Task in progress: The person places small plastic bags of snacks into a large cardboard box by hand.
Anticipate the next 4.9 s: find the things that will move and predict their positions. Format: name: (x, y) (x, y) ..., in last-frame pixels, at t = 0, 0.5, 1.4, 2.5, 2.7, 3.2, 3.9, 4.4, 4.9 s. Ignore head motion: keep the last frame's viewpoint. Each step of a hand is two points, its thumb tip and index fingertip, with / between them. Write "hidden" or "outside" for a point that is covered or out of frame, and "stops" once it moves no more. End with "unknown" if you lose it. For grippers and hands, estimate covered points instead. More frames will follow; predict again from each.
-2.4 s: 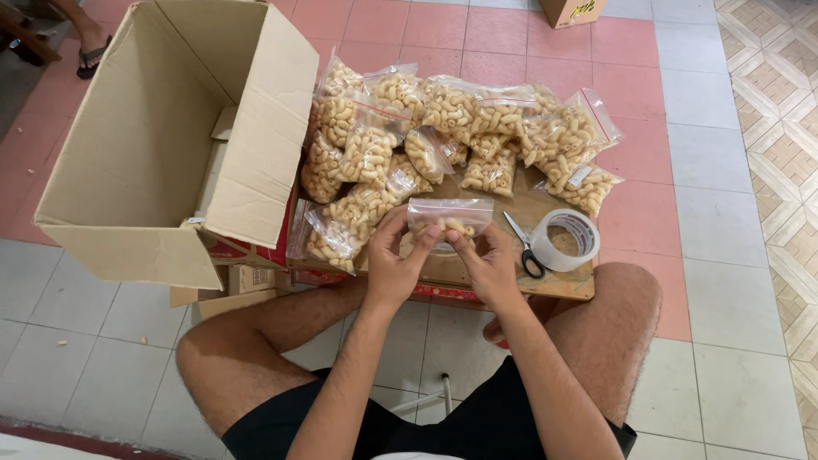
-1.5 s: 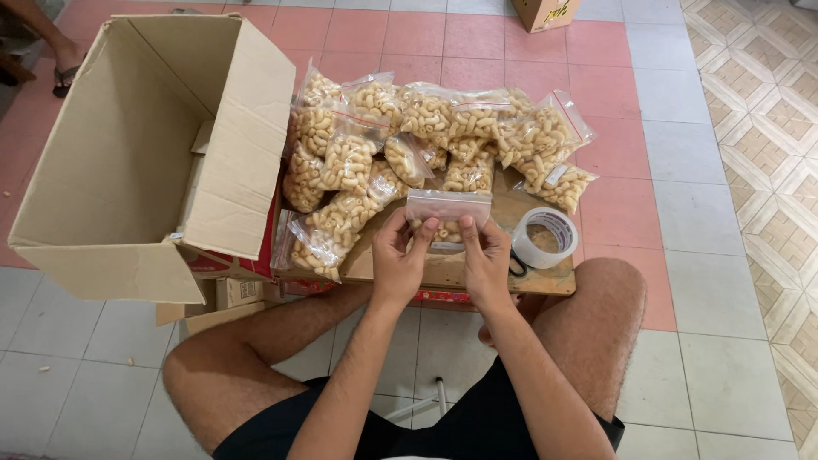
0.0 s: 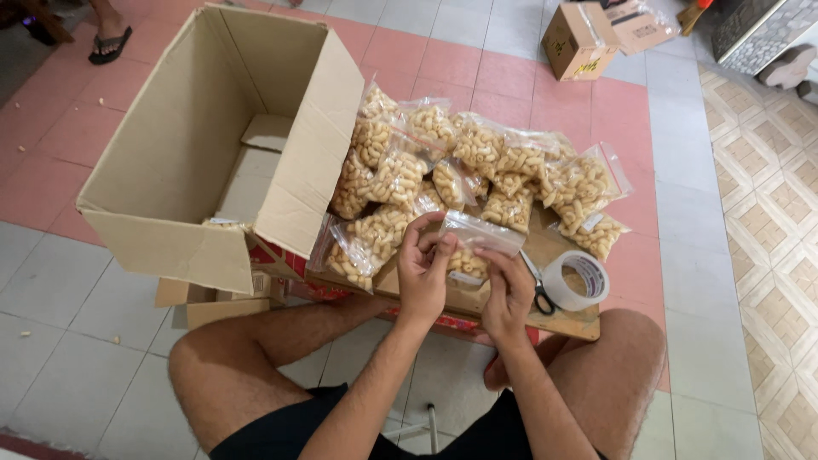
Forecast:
clear zip bag of snacks: (474, 252) (465, 251) (477, 253) (494, 258) (503, 259) (498, 259) (508, 267) (501, 268) (498, 270)
left hand: (451, 235)/(439, 214) (448, 236)/(432, 211) (477, 265)/(471, 246) (497, 293)/(476, 218) (498, 301)/(481, 230) (496, 291)/(478, 233) (506, 297)/(497, 246) (499, 292)/(486, 253) (492, 294)/(483, 257)
right hand: (495, 259)/(474, 248) (443, 280)/(475, 233) (455, 278)/(490, 237) (487, 272)/(522, 235) (516, 265)/(532, 228) (510, 263)/(518, 229) (536, 271)/(534, 239) (532, 276)/(517, 243) (526, 274)/(514, 246)

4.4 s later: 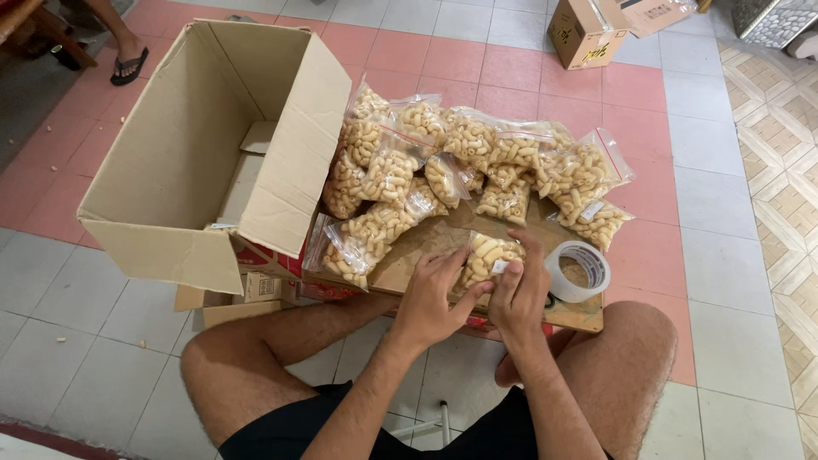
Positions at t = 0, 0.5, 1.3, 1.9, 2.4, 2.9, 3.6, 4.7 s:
clear zip bag of snacks: (491, 261) (487, 262) (418, 300) (324, 168) (226, 102) (281, 196) (293, 202) (243, 209)
left hand: (487, 285)/(475, 246) (480, 287)/(472, 250) (390, 316)/(407, 281) (235, 250)/(208, 216) (253, 246)/(211, 236) (255, 247)/(210, 249) (255, 242)/(214, 246) (252, 247)/(230, 233)
right hand: (522, 267)/(509, 235) (513, 265)/(504, 237) (424, 319)/(416, 274) (360, 193)/(338, 129) (229, 104)/(208, 72) (271, 191)/(268, 180) (289, 197)/(292, 184) (438, 221)/(430, 219)

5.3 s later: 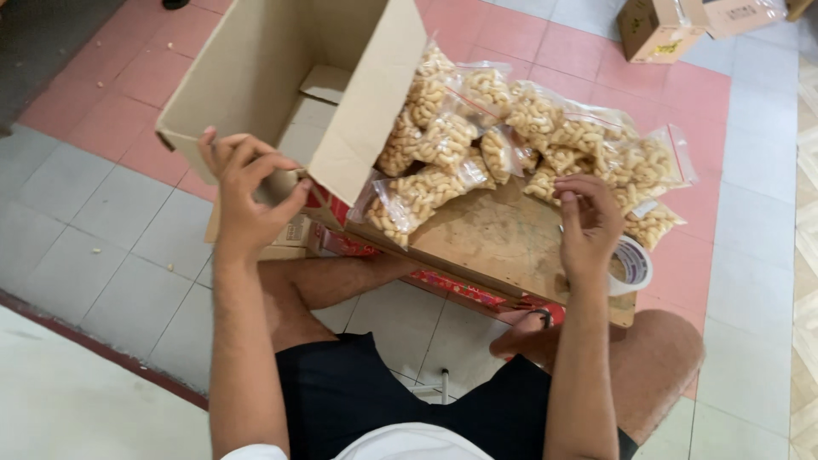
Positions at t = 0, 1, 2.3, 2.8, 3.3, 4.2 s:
clear zip bag of snacks: (424, 190) (424, 190) (503, 210) (522, 225) (516, 216) (513, 222)
left hand: (312, 182)/(299, 174) (310, 178)/(296, 173) (535, 219)/(525, 210) (547, 215)/(546, 219) (536, 211)/(533, 209) (526, 210)/(528, 208)
right hand: (567, 186)/(557, 185) (437, 230)/(444, 178) (530, 228)/(537, 226) (564, 222)/(561, 208) (538, 220)/(540, 211) (541, 215)/(539, 210)

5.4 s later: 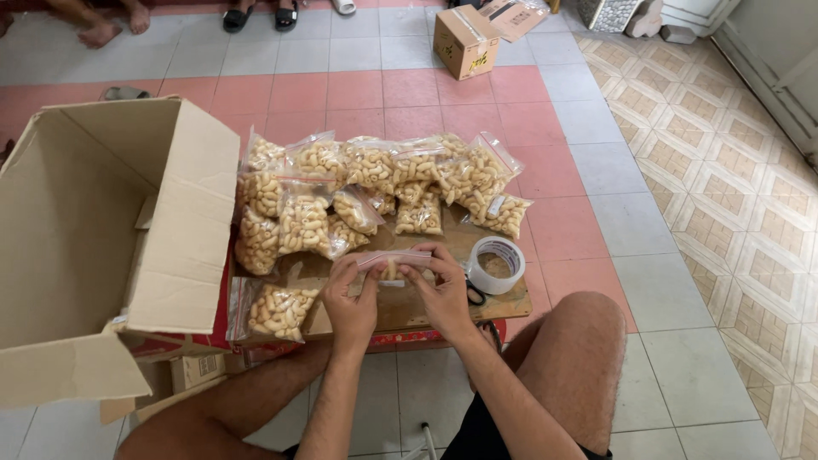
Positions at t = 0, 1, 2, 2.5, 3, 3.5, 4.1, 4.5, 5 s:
clear zip bag of snacks: (392, 268) (386, 284) (391, 280) (391, 285) (392, 281) (386, 279) (400, 273) (397, 273) (394, 291)
left hand: (387, 261)/(384, 261) (377, 275)/(375, 276) (378, 270)/(379, 272) (379, 275)/(376, 269) (380, 272)/(376, 270) (376, 263)/(368, 250) (409, 303)/(397, 253) (392, 293)/(392, 257) (383, 311)/(388, 272)
right hand: (400, 265)/(398, 258) (399, 279)/(394, 276) (406, 262)/(397, 261) (412, 268)/(401, 256) (423, 281)/(400, 273) (409, 304)/(394, 265) (406, 294)/(400, 252) (401, 294)/(399, 249) (409, 308)/(393, 271)

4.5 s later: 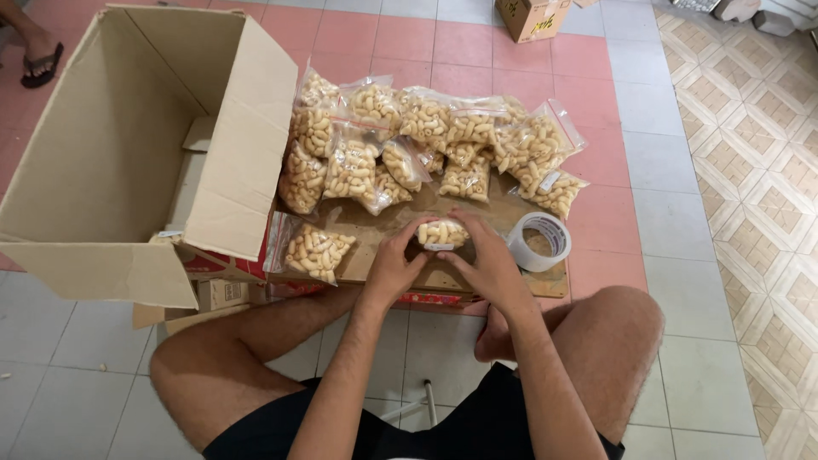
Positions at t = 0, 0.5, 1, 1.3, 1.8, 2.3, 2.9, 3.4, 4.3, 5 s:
clear zip bag of snacks: (441, 234) (435, 251) (383, 273) (297, 250) (130, 96) (175, 185) (168, 198) (174, 211) stops
large open cardboard box: (151, 153) (151, 153) (151, 153) (151, 153) (148, 179) (157, 170) (156, 178) (157, 178) (151, 178) (164, 153)
left hand: (430, 253)/(436, 217) (420, 270)/(430, 232) (369, 295)/(370, 248) (247, 296)/(226, 239) (127, 260)/(124, 239) (141, 269)/(133, 251) (138, 274)/(138, 265) (136, 273)/(135, 265) (130, 263)/(124, 251) (139, 260)/(120, 248)
right hand: (441, 256)/(447, 210) (444, 271)/(435, 231) (404, 298)/(391, 246) (330, 261)/(301, 211) (153, 118)/(148, 77) (168, 194)/(183, 176) (156, 204)/(181, 183) (171, 220)/(196, 189) (142, 178)/(167, 146) (402, 191)/(395, 185)

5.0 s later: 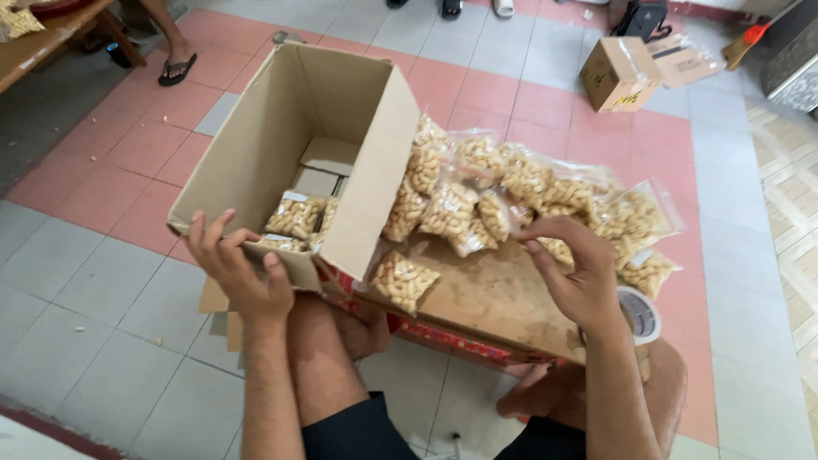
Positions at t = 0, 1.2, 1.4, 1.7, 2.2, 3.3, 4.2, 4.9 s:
clear zip bag of snacks: (403, 280) (403, 280) (403, 280) (403, 280) (401, 284) (408, 277) (447, 253) (472, 263)
right hand: (522, 244)/(517, 236) (465, 308)/(459, 300) (461, 303)/(455, 294) (457, 300)/(451, 290) (424, 329)/(412, 298) (423, 317)/(421, 290) (455, 289)/(464, 291) (479, 292)/(483, 249)

